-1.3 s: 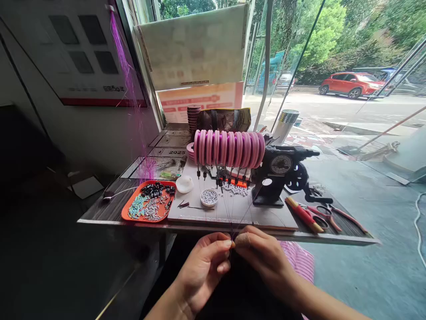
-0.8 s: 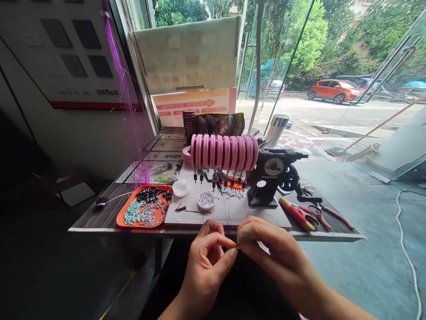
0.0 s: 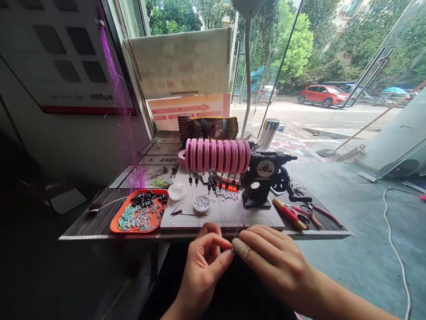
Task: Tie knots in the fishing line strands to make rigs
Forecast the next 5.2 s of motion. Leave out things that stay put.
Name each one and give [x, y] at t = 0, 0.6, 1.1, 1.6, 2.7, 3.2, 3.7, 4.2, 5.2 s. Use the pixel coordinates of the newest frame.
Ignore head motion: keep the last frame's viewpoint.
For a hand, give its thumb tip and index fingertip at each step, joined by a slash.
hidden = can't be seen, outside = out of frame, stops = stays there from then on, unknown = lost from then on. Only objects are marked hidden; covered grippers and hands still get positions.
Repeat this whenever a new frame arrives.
thin fishing line rig: [233, 248] [231, 246] [229, 247] [228, 247] [226, 247] [229, 243] [228, 244] [228, 243] [233, 234]
left hand: [234, 251]/[232, 253] [233, 248]/[230, 253] [226, 261]/[228, 252] [227, 263]/[228, 250] [226, 261]/[226, 249] [232, 245]/[225, 243] [229, 247]/[222, 240] [233, 245]/[227, 248] [236, 231]/[233, 238]
right hand: [247, 251]/[235, 253] [233, 238]/[238, 248] [227, 239]/[238, 251] [227, 240]/[236, 254] [225, 243]/[234, 254] [232, 242]/[234, 250] [226, 260]/[217, 256] [248, 232]/[254, 241] [246, 224]/[250, 234]

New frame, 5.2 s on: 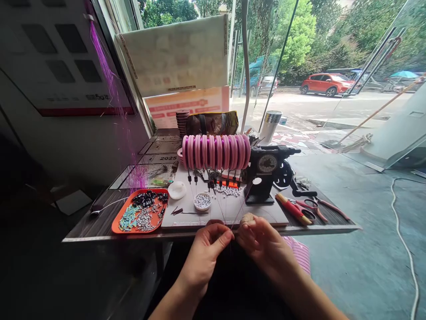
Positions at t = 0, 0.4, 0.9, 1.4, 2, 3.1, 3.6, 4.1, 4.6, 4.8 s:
pink-handled pliers: [326, 208] [326, 208] [326, 208] [326, 208] [326, 208] [326, 208] [320, 204] [288, 223] [206, 254] [212, 247]
thin fishing line rig: [234, 234] [229, 232] [217, 235] [186, 226] [200, 245] [218, 214] [201, 239] [184, 265] [181, 263] [186, 261]
thin metal needle: [190, 212] [190, 212] [190, 212] [187, 228] [198, 249] hidden hidden hidden hidden hidden
left hand: [237, 230]/[234, 237] [233, 232]/[230, 236] [217, 239]/[211, 248] [186, 217]/[182, 223] [196, 241]/[199, 241] unknown
right hand: [247, 222]/[252, 233] [238, 222]/[243, 232] [224, 229]/[231, 247] [195, 231]/[195, 242] [218, 233]/[217, 240] [241, 184]/[260, 214] [319, 205]/[325, 202] [274, 244]/[268, 238] [223, 245]/[217, 255] [218, 252]/[217, 255]

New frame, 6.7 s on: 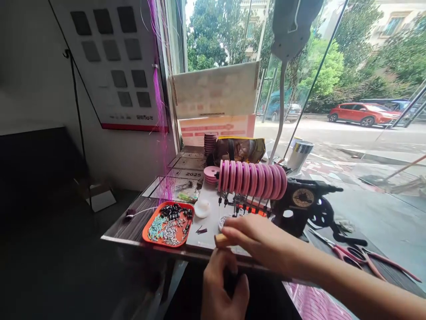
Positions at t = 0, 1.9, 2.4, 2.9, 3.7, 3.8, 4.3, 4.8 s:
pink-handled scissors: [346, 253] hidden [262, 280] [261, 281] [262, 283] [262, 284] hidden hidden
yellow stick tool with red wrap: [230, 238] [335, 261] stops
thin metal needle: hidden [228, 307] [222, 303] [223, 307] [223, 308] [223, 308] [225, 298] [230, 299]
left hand: [241, 266]/[233, 270] [227, 276]/[229, 284] [222, 274]/[225, 282] [222, 273]/[226, 283] [223, 276]/[224, 284] [223, 276]/[224, 284] [223, 274]/[229, 275] [227, 274]/[232, 273]

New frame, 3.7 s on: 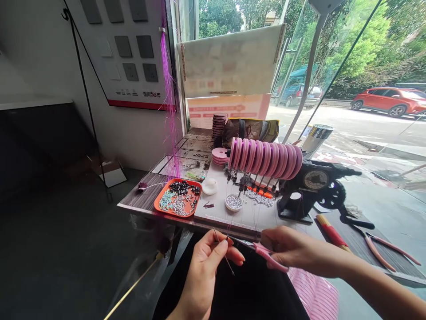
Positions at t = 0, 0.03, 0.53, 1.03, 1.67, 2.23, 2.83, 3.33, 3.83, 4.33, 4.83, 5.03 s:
pink-handled scissors: [261, 250] [261, 250] hidden hidden [354, 244] stops
thin fishing line rig: [226, 236] [226, 236] [229, 233] [230, 234] hidden hidden hidden [211, 242] [204, 268] [203, 270] [206, 265] [211, 263]
thin metal needle: [228, 261] [228, 261] [229, 255] [235, 256] [224, 229] [219, 215] stops
left hand: [228, 239]/[229, 245] [228, 239]/[229, 245] [228, 237]/[233, 239] [231, 238]/[236, 237] [213, 217]/[217, 224] [208, 200]/[211, 201] [204, 189]/[205, 192] [193, 234]/[191, 233] [200, 260]/[200, 262] [197, 263]/[197, 265] [204, 263]/[205, 271] [206, 265]/[207, 270]

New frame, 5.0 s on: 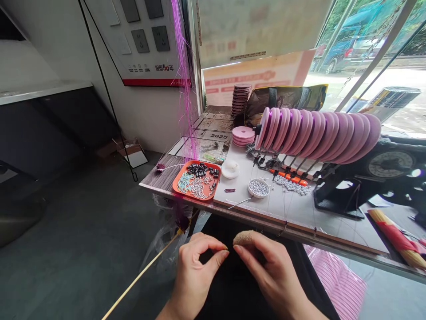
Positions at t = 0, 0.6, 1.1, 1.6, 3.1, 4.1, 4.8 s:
left hand: [226, 249]/[228, 254] [228, 250]/[227, 258] [228, 249]/[227, 258] [227, 250]/[226, 259] [229, 250]/[229, 256] [225, 248]/[227, 255] [228, 238]/[232, 253]
right hand: [235, 246]/[233, 253] [233, 249]/[231, 258] [232, 248]/[230, 258] [231, 247]/[230, 258] [233, 249]/[232, 258] [232, 247]/[230, 251] [240, 238]/[238, 254]

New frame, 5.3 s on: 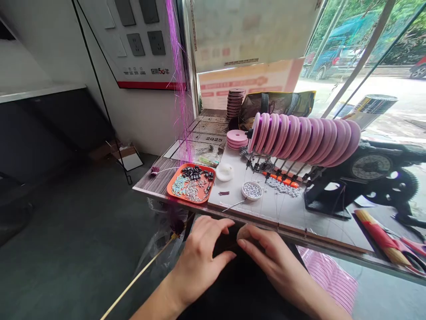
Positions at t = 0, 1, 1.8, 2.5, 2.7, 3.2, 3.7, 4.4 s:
thin fishing line rig: [236, 241] [227, 233] [229, 231] [232, 234] [231, 236] [230, 237] [231, 238] [240, 216]
small metal swivel: hidden hidden [201, 190] [221, 228] [224, 234] [227, 237] [231, 236] [235, 212]
left hand: [230, 248]/[236, 232] [207, 210]/[208, 214] [200, 190]/[201, 195] [225, 228]/[218, 228] [223, 234]/[213, 230] [224, 238]/[215, 233] [224, 241]/[228, 231] [230, 217]/[235, 218]
right hand: [238, 240]/[243, 254] [231, 234]/[232, 243] [232, 231]/[233, 241] [236, 232]/[234, 242] [237, 235]/[234, 245] [235, 235]/[232, 245] [234, 234]/[232, 247] [247, 217]/[248, 227]

